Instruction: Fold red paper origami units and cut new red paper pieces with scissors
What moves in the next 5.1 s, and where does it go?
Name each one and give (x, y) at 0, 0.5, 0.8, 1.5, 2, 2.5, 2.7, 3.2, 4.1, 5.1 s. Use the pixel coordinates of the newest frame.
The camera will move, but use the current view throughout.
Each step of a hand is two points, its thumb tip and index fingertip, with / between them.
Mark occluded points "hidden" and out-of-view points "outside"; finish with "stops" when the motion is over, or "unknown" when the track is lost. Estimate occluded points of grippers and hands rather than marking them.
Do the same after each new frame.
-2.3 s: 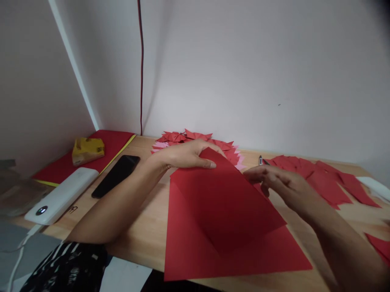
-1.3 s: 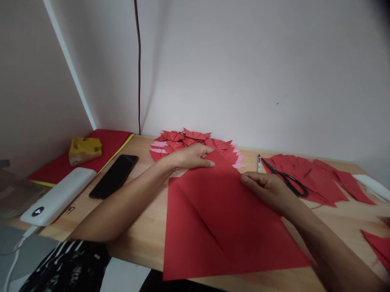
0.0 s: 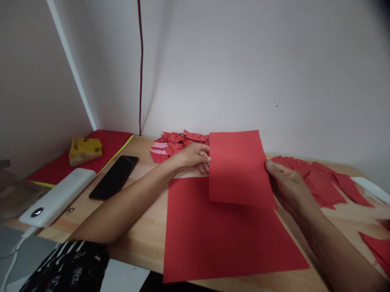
red paper square: (239, 169) (244, 171) (242, 173) (235, 175) (234, 173) (225, 181) (212, 193) (209, 194) (210, 187) (211, 186)
red paper square: (240, 169) (246, 168) (248, 167) (271, 163) (268, 173) stops
left hand: (213, 161)/(218, 158) (214, 162)/(217, 160) (214, 161)/(215, 160) (214, 165)/(215, 165) (212, 163)/(211, 161) (202, 173)/(199, 171) (192, 198)/(193, 190) (192, 225)/(200, 205) (194, 199)/(197, 176) (195, 201)/(200, 197)
right hand: (263, 162)/(257, 166) (268, 159)/(261, 162) (264, 163)/(260, 166) (290, 161)/(300, 178) (280, 164)/(279, 146) (253, 185)/(237, 177) (240, 195)/(227, 197) (231, 193)/(236, 202) (228, 187)/(241, 197) (227, 186)/(236, 194)

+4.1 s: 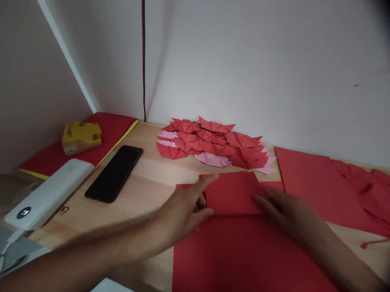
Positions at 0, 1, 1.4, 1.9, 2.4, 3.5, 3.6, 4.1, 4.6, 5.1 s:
left hand: (211, 212)/(216, 180) (212, 213)/(217, 207) (212, 215)/(217, 210) (215, 217)/(208, 218) (217, 215)/(217, 208) (228, 237)/(229, 206) (225, 232)/(229, 209) stops
right hand: (254, 197)/(272, 211) (253, 194)/(263, 205) (254, 195)/(263, 204) (254, 195)/(262, 203) (253, 195)/(262, 203) (261, 204)/(253, 181) (243, 251)/(230, 209) (243, 247)/(232, 214) (283, 243)/(278, 209) (269, 210)/(275, 220)

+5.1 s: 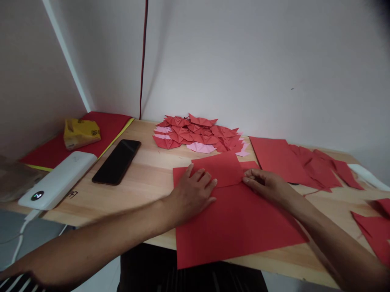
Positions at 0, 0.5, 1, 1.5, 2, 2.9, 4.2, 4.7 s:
white charging cable: (21, 238) (21, 238) (21, 238) (21, 238) (21, 238) (21, 238) outside outside
left hand: (214, 197)/(217, 181) (214, 198)/(216, 181) (212, 194)/(216, 180) (215, 197)/(216, 181) (216, 199)/(216, 180) (205, 218)/(203, 194) outside (69, 286)/(91, 278)
right hand: (242, 178)/(248, 185) (241, 176)/(246, 182) (225, 211)/(215, 188) (245, 204)/(246, 183) (215, 210)/(217, 180) (220, 210)/(214, 185) (224, 216)/(214, 191) (220, 214)/(213, 189)

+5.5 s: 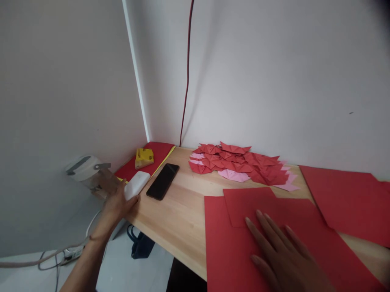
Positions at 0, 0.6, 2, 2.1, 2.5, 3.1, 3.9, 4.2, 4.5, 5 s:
white power bank: (136, 186) (146, 173) (152, 165) stops
white charging cable: (91, 223) (94, 223) (113, 214) (142, 200) stops
left hand: (135, 194)/(125, 181) (148, 178)/(136, 165) (155, 168)/(146, 157) (164, 167)/(159, 154) (252, 255)/(243, 216) (244, 253)/(243, 221) (232, 194)/(230, 188) (232, 196)/(229, 188) (231, 195)/(232, 184) (230, 192)/(232, 191)
right hand: (255, 253)/(249, 221) (254, 253)/(249, 222) (254, 251)/(247, 219) (255, 250)/(247, 218) (255, 250)/(253, 218) (253, 259)/(249, 225) (268, 221)/(274, 230) (266, 211)/(272, 225) (269, 210)/(271, 223) (264, 205)/(269, 217)

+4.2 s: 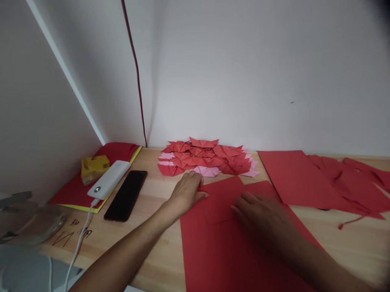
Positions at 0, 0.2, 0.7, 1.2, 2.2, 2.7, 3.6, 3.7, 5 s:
red paper square: (223, 200) (223, 200) (224, 200) (225, 187) (223, 197) (219, 186) (221, 214) (222, 218) (219, 214)
left hand: (206, 196)/(201, 188) (205, 195)/(204, 183) (203, 193)/(205, 191) (204, 184)/(206, 187) (206, 212)/(213, 224) (207, 186)/(202, 174) (220, 204)/(231, 196) (223, 207)/(233, 201) (217, 194)/(225, 189)
right hand: (237, 205)/(243, 218) (239, 203)/(242, 216) (234, 199)/(240, 210) (250, 178)/(253, 164) (237, 191)/(231, 171) (242, 186)/(233, 184) (237, 193)/(234, 199) (236, 195)/(234, 201) (236, 192)/(242, 206)

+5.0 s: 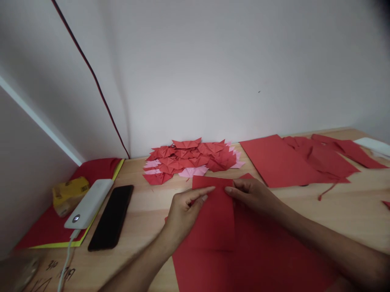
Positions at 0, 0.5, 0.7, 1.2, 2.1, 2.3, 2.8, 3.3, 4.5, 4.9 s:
red paper square: (212, 215) (210, 209) (209, 208) (206, 203) (204, 196) (203, 195) (206, 184) (203, 181) (211, 187) (217, 191)
left hand: (207, 195)/(214, 188) (204, 192)/(209, 183) (202, 192)/(207, 181) (199, 189)/(203, 178) (196, 184)/(196, 172) (196, 183)/(193, 169) (206, 192)/(206, 177) (204, 191)/(203, 176) (211, 199)/(211, 182) (213, 204)/(217, 185)
right hand: (225, 188)/(233, 201) (224, 189)/(234, 201) (224, 190)/(234, 201) (223, 195)/(231, 203) (223, 197)/(235, 206) (223, 197)/(234, 205) (225, 185)/(235, 196) stops

